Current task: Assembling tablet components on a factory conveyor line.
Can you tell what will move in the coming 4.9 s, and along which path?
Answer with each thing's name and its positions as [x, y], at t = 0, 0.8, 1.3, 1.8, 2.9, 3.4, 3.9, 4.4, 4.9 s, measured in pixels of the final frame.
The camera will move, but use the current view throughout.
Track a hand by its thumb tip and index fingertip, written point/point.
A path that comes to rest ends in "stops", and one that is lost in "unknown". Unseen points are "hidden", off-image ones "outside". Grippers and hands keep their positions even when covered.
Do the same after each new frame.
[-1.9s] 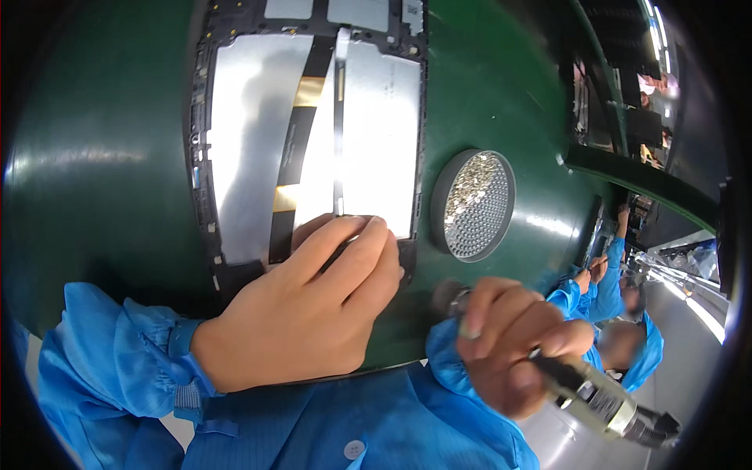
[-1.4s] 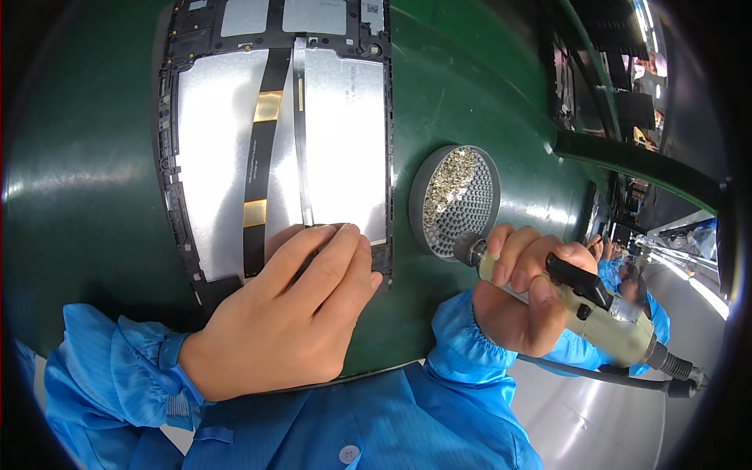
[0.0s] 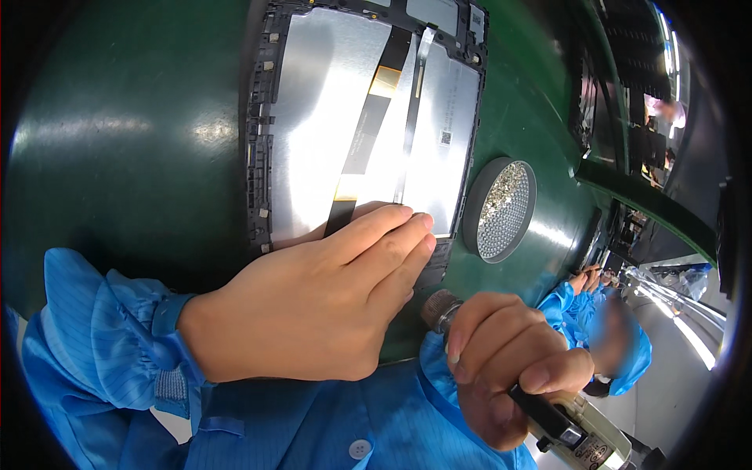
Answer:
pale green electric screwdriver: [564, 423] [604, 339] [600, 331] [597, 337] [588, 322] [578, 304] [571, 290] [594, 294] [594, 296]
open black and silver tablet chassis: hidden [365, 122] [318, 122] [323, 123] outside stops
open black and silver tablet chassis: hidden [592, 90] [592, 90] [592, 90] [592, 90] [577, 50] [612, 164] [376, 243] [377, 224]
right hand: [490, 430]/[537, 380] [584, 329]/[613, 296] [580, 318]/[608, 286] [573, 322]/[602, 290] [558, 285]/[583, 281] [553, 273]/[575, 266] [554, 264]/[571, 254] [571, 268]/[586, 248] [572, 271]/[586, 248]

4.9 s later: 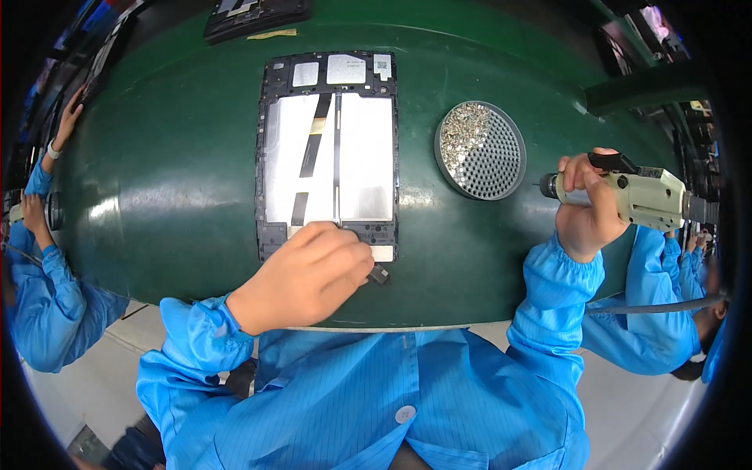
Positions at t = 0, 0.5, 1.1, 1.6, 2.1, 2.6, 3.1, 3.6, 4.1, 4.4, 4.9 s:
pale green electric screwdriver: [635, 195] [633, 193] [628, 223] [608, 184] [602, 183] [559, 247] [553, 232] [544, 250] [599, 193] [600, 188] [610, 222]
open black and silver tablet chassis: [329, 155] [326, 150] [338, 147] [336, 145] [339, 147] [333, 153] [344, 153] [339, 153] [344, 145] [350, 143] [350, 144]
left hand: [353, 281]/[370, 263] [359, 272]/[370, 249] [379, 265]/[393, 243] [403, 262]/[418, 243] [402, 264]/[423, 244] [401, 265]/[408, 244] [412, 262]/[421, 239] [408, 265]/[416, 240] [408, 259]/[428, 237] [414, 256]/[432, 237] [398, 264]/[416, 244]
right hand: [594, 176]/[596, 146] [591, 176]/[596, 143] [590, 220]/[608, 165] [557, 216]/[561, 142] [556, 213]/[563, 142] [499, 310]/[530, 214] [501, 265]/[518, 205] [465, 298]/[505, 218] [555, 202]/[572, 148] [555, 196]/[569, 144] [579, 243]/[608, 176]

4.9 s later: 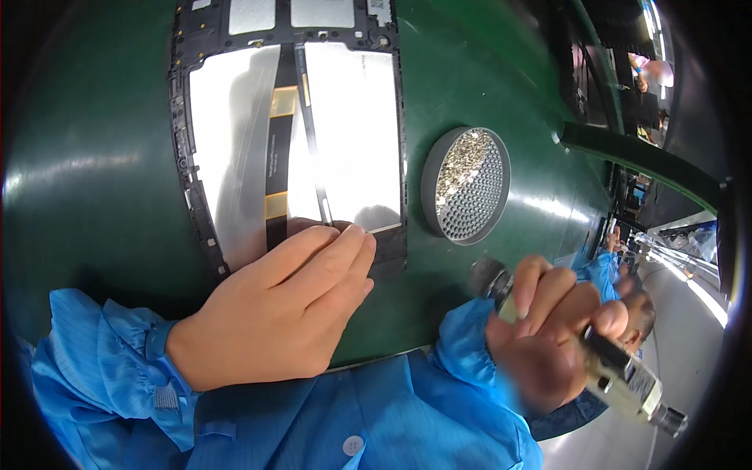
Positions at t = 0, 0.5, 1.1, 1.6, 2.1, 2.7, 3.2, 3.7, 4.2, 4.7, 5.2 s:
pale green electric screwdriver: [599, 362] [527, 444] [511, 441] [609, 319] [599, 304] [596, 310] [602, 296] [575, 247] [583, 244] [581, 251] [585, 263]
open black and silver tablet chassis: [291, 135] [283, 147] [279, 144] [280, 134] [290, 153] [295, 176] [339, 191] [348, 204] outside outside outside
left hand: [337, 299]/[360, 276] [333, 308]/[341, 284] [337, 307]/[340, 287] [337, 299]/[347, 283] [323, 327]/[331, 310] [338, 310]/[330, 302] [335, 294]/[336, 291] [273, 289]/[278, 271] [230, 167]/[252, 130] [232, 168]/[253, 134] [264, 186]/[289, 152]
right hand: [566, 365]/[615, 316] [449, 452]/[496, 396] [417, 414]/[466, 380] [578, 303]/[610, 263] [565, 291]/[598, 250] [562, 291]/[592, 249] [567, 273]/[595, 240] [543, 233]/[579, 204] [548, 223]/[576, 193] [550, 232]/[574, 196] [549, 244]/[575, 206]

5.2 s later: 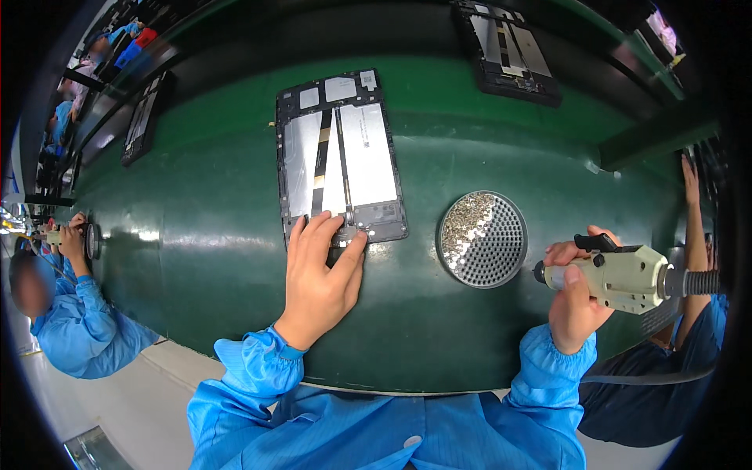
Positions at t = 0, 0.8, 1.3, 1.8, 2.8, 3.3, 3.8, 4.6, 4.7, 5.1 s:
pale green electric screwdriver: [617, 277] [624, 280] [625, 282] [609, 262] [622, 242] [617, 250] [624, 264] [525, 272] [525, 272] [534, 269]
open black and silver tablet chassis: [340, 159] [338, 154] [341, 151] [321, 39] [321, 39] [321, 39] [321, 39] hidden hidden hidden
open black and silver tablet chassis: [509, 52] [509, 52] [509, 52] [509, 52] [363, 237] [348, 228] [358, 218] [385, 227] stops
left hand: [353, 260]/[362, 237] [358, 251]/[358, 235] [325, 260]/[347, 230] [429, 102]/[427, 59] [306, 292]/[317, 250] [388, 323]/[403, 297] [394, 319]/[420, 299] [414, 317]/[434, 304] [414, 316]/[434, 304] [421, 315]/[433, 299]
right hand: [567, 269]/[593, 224] [573, 267]/[601, 224] [574, 271]/[603, 226] [561, 259]/[590, 221] [573, 235]/[592, 199] [572, 243]/[591, 203] [588, 258]/[604, 207] [505, 283]/[521, 228] stops

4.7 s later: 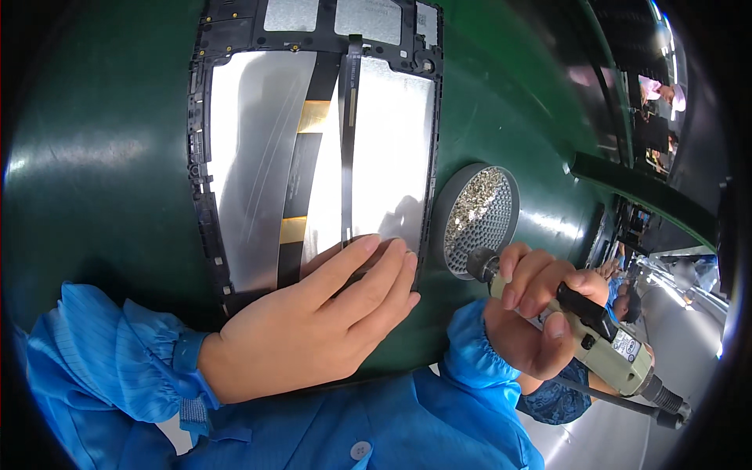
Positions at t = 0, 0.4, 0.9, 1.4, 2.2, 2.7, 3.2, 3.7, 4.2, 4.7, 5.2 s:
pale green electric screwdriver: [590, 335] [595, 331] [555, 418] [551, 421] [597, 336] [591, 336] [559, 425] [511, 458] [498, 464] [592, 371] [596, 306]
open black and silver tablet chassis: [317, 159] [326, 158] [320, 164] [323, 163] [323, 158] [322, 160] [320, 159] [333, 158] [325, 155] [310, 152] [307, 155]
left hand: [374, 311]/[400, 294] [386, 312]/[402, 290] [383, 311]/[386, 283] [382, 311]/[387, 282] [380, 310]/[393, 288] [384, 307]/[396, 286] [353, 314]/[369, 293] [361, 316]/[374, 299] [357, 317]/[365, 295] [344, 323]/[356, 305] [333, 338]/[345, 328]
right hand: [559, 334]/[588, 276] [561, 334]/[589, 276] [507, 420]/[554, 374] [501, 419]/[544, 376] [562, 323]/[598, 272] [546, 322]/[582, 267] [523, 427]/[575, 386] [456, 441]/[497, 405] [429, 449]/[478, 410] [565, 364]/[604, 324] [579, 292]/[598, 259]

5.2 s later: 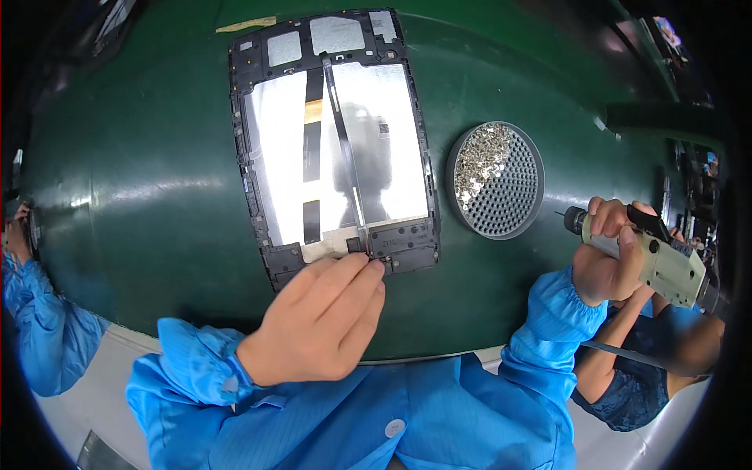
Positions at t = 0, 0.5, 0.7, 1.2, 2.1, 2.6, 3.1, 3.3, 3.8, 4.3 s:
pale green electric screwdriver: [652, 258] [651, 260] [652, 260] [643, 233] [653, 196] stops
open black and silver tablet chassis: [333, 150] [334, 149] [335, 146] [327, 137] outside stops
round gray screw tray: [495, 180] [495, 180] [495, 180] [495, 180] [495, 180] [495, 180] [495, 180] [448, 159] [383, 183] [387, 168]
left hand: [370, 307]/[377, 293] [392, 304]/[385, 291] [401, 291]/[396, 282] [364, 292]/[369, 284] [450, 165]/[475, 115] [427, 407]/[396, 378] [342, 230]/[349, 185] [341, 207]/[348, 173] [316, 126]/[328, 110] [329, 128]/[338, 112]
right hand: [628, 244]/[641, 200] [624, 239]/[635, 202] [625, 234]/[633, 202] [613, 212]/[631, 190] [628, 351]/[548, 201] [420, 424]/[401, 394] [435, 196]/[527, 140] [411, 187]/[483, 113] [379, 239]/[387, 121] [390, 213]/[392, 114]

